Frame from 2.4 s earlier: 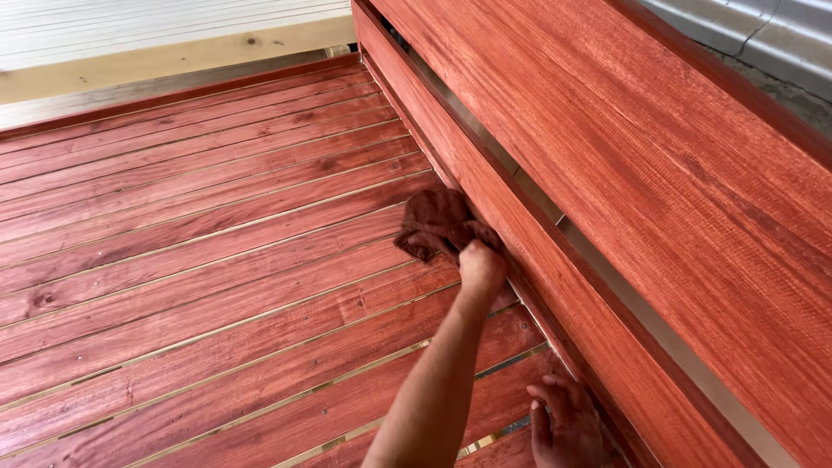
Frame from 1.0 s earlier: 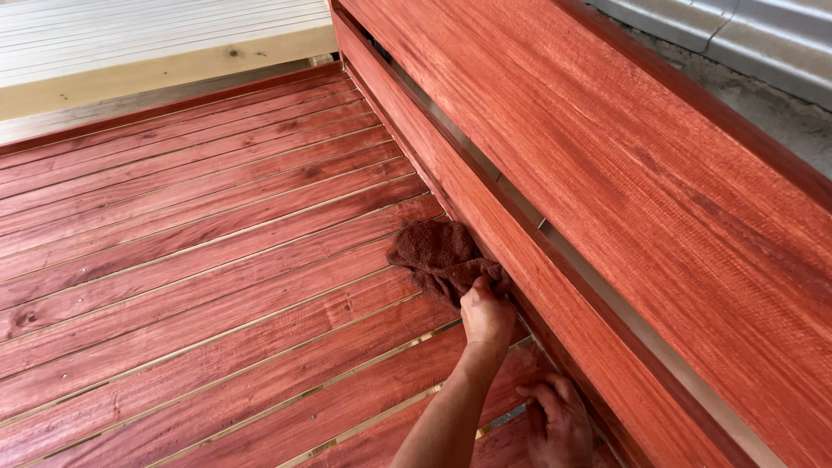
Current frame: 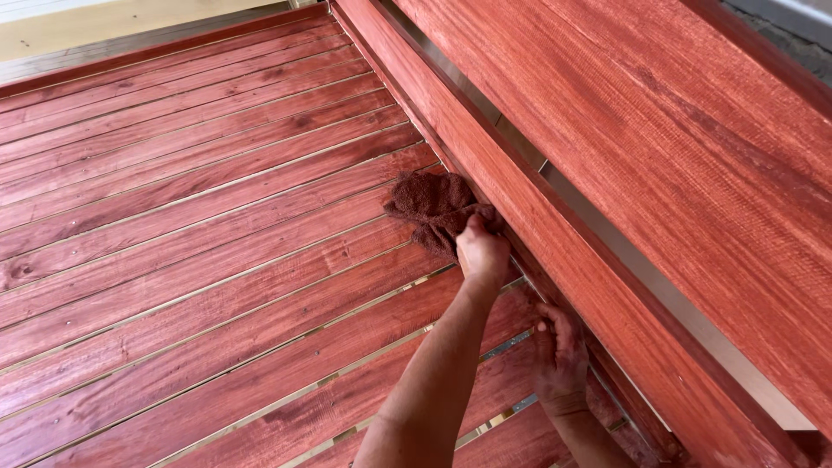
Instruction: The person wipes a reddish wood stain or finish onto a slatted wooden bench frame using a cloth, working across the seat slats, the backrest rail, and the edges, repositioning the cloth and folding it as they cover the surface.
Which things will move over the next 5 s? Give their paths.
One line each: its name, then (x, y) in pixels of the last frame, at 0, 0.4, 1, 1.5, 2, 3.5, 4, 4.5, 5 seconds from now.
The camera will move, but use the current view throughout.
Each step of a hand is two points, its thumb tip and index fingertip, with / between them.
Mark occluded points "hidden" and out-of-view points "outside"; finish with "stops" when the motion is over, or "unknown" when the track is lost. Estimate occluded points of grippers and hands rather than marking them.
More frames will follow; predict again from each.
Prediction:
dark red stained cloth: (437, 209) (437, 207) (435, 209) (441, 216) (445, 226) (437, 214) (442, 224) (443, 225) (452, 240)
left hand: (494, 229)/(490, 222) (496, 241)/(492, 225) (487, 229)/(490, 211) (504, 273)/(507, 266) (515, 297)/(514, 291) (495, 266)/(502, 259) (480, 275)/(503, 267) (486, 279)/(510, 275) (515, 312)/(533, 303)
right hand: (543, 320)/(541, 305) (540, 317)/(534, 306) (535, 317)/(532, 308) (530, 322)/(529, 310) (530, 321)/(529, 312) (538, 314)/(527, 303) (544, 335)/(532, 328) (549, 332)/(538, 324) (555, 331)/(542, 326)

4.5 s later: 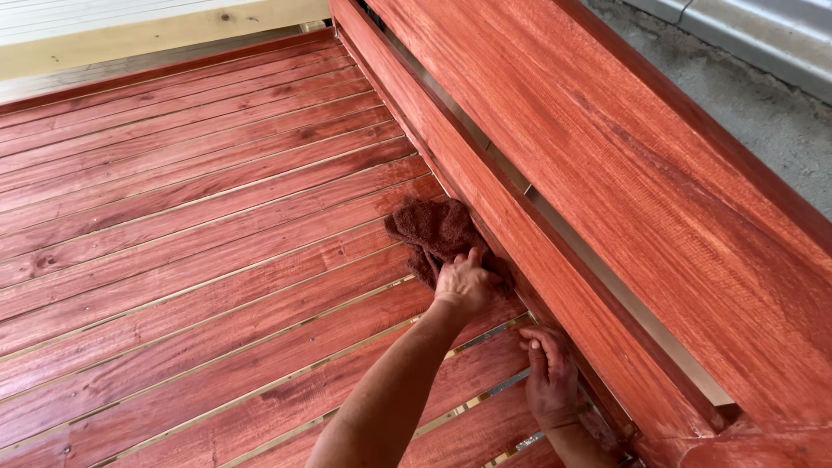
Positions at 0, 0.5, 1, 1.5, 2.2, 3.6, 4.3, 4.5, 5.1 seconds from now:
dark red stained cloth: (437, 234) (445, 249) (447, 249) (453, 256) (455, 258) (462, 262) (465, 275) (462, 267) (474, 277)
left hand: (477, 287)/(500, 284) (503, 318)/(521, 311) (513, 323)/(521, 317) (521, 340)/(536, 331) (504, 325)/(529, 320) (520, 325)/(515, 325) (530, 348)/(532, 343) (514, 315)/(532, 313) (531, 330)/(534, 334)
right hand: (535, 338)/(524, 331) (541, 337)/(528, 333) (543, 346)/(531, 343) (552, 350)/(535, 351) (554, 360)/(537, 363) (556, 363)/(540, 366) (565, 356)/(550, 351) (572, 355)/(556, 350) (601, 367)/(584, 371)

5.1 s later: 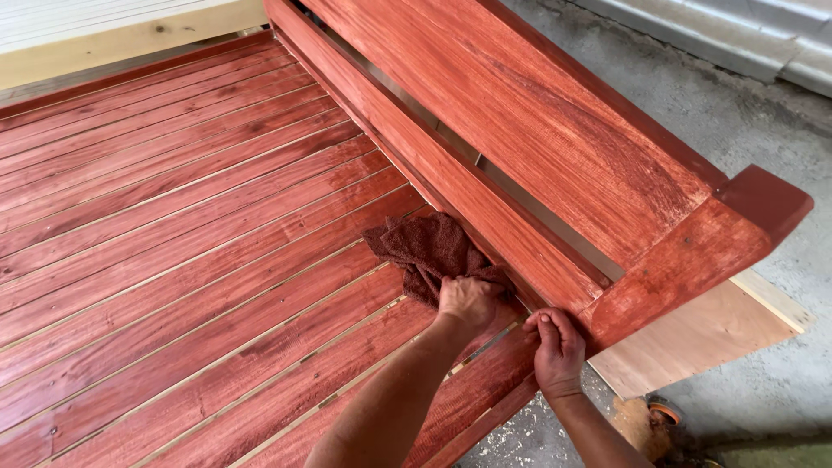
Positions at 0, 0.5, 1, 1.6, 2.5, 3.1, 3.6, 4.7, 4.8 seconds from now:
dark red stained cloth: (428, 254) (440, 255) (447, 260) (454, 270) (467, 281) (467, 287) (466, 286) (453, 279) (460, 283)
left hand: (484, 293)/(488, 297) (502, 302)/(499, 305) (504, 307)/(511, 308) (510, 318)/(521, 315) (550, 340)/(559, 338) (562, 341)/(570, 338) (568, 333)/(562, 329) (539, 309)/(541, 289) (549, 329)/(558, 318)
right hand: (545, 314)/(532, 320) (588, 331)/(571, 335) (597, 334)/(578, 335) (606, 340)/(587, 343) (619, 348)/(598, 348) stops

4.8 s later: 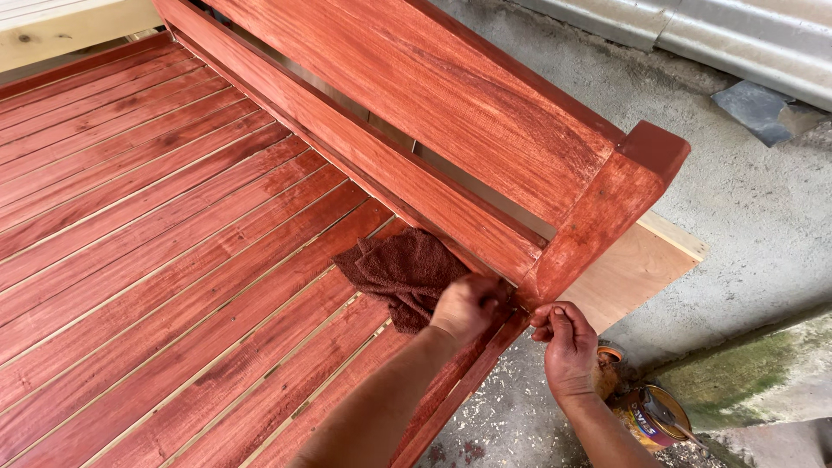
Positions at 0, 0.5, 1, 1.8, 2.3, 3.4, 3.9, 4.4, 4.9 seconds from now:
dark red stained cloth: (406, 274) (409, 276) (414, 278) (413, 279) (408, 279) (431, 283) stops
left hand: (493, 303)/(500, 291) (512, 315)/(505, 311) (515, 317)/(506, 309) (518, 329)/(515, 317) (507, 296)/(508, 296) (518, 278)/(521, 272) (522, 285)/(525, 273) (524, 281)/(534, 266) (520, 289)/(527, 280)

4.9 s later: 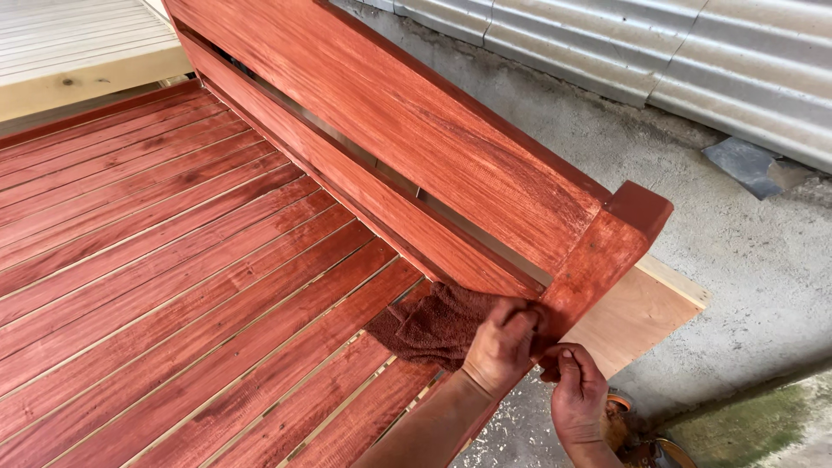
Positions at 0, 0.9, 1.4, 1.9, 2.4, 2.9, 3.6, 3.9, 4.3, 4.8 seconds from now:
dark red stained cloth: (433, 324) (435, 325) (595, 258) (580, 317) (535, 327) (521, 353) (449, 309) (439, 314) (519, 256) (476, 284)
left hand: (522, 333)/(529, 324) (536, 352)/(544, 344) (588, 263)/(596, 251) (620, 253)/(650, 239) (582, 321)/(607, 314) (527, 364)/(535, 356) (396, 228)/(396, 225) (400, 207)/(400, 207) (505, 161)/(504, 155) (568, 221)/(584, 185)
right hand: (568, 350)/(548, 352) (575, 350)/(556, 352) (567, 349)/(551, 349) (528, 351)/(522, 347) (518, 344)/(511, 351) (506, 365)/(505, 361) (466, 339)/(462, 336) (457, 341)/(458, 354) (453, 309)/(470, 284) (478, 315)/(476, 305)

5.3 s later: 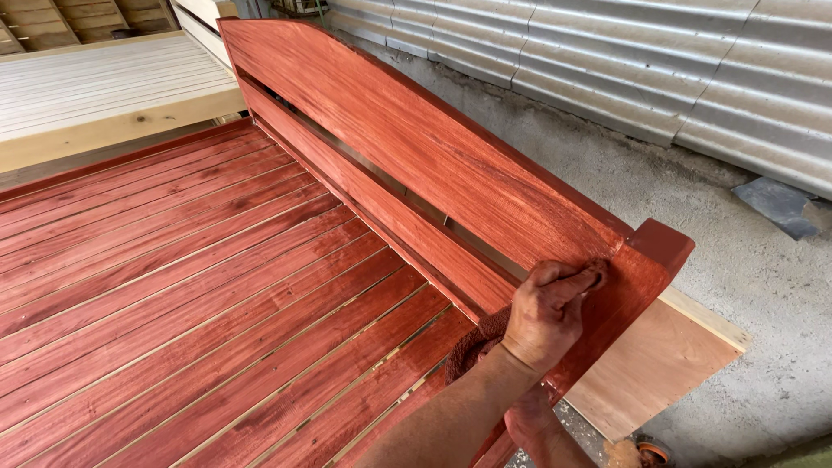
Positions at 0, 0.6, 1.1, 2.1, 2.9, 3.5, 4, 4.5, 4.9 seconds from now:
dark red stained cloth: (487, 337) (501, 326) (573, 308) (500, 338) (493, 322) (483, 315) (489, 294) (499, 312) (512, 296)
left hand: (575, 295)/(592, 273) (608, 258)/(616, 241) (581, 252)/(587, 246) (601, 283)/(614, 273) (595, 275)/(625, 251) (580, 244)/(612, 226) (633, 233)/(656, 213) (631, 278)/(640, 275) (595, 229)/(636, 213)
right hand: (491, 366)/(490, 357) (504, 353)/(498, 348) (510, 363)/(504, 347) (500, 359)/(492, 348) (489, 355)/(480, 342) (486, 345)/(479, 332) (499, 330)/(488, 330) (512, 348)/(510, 332) (500, 346)/(500, 327)

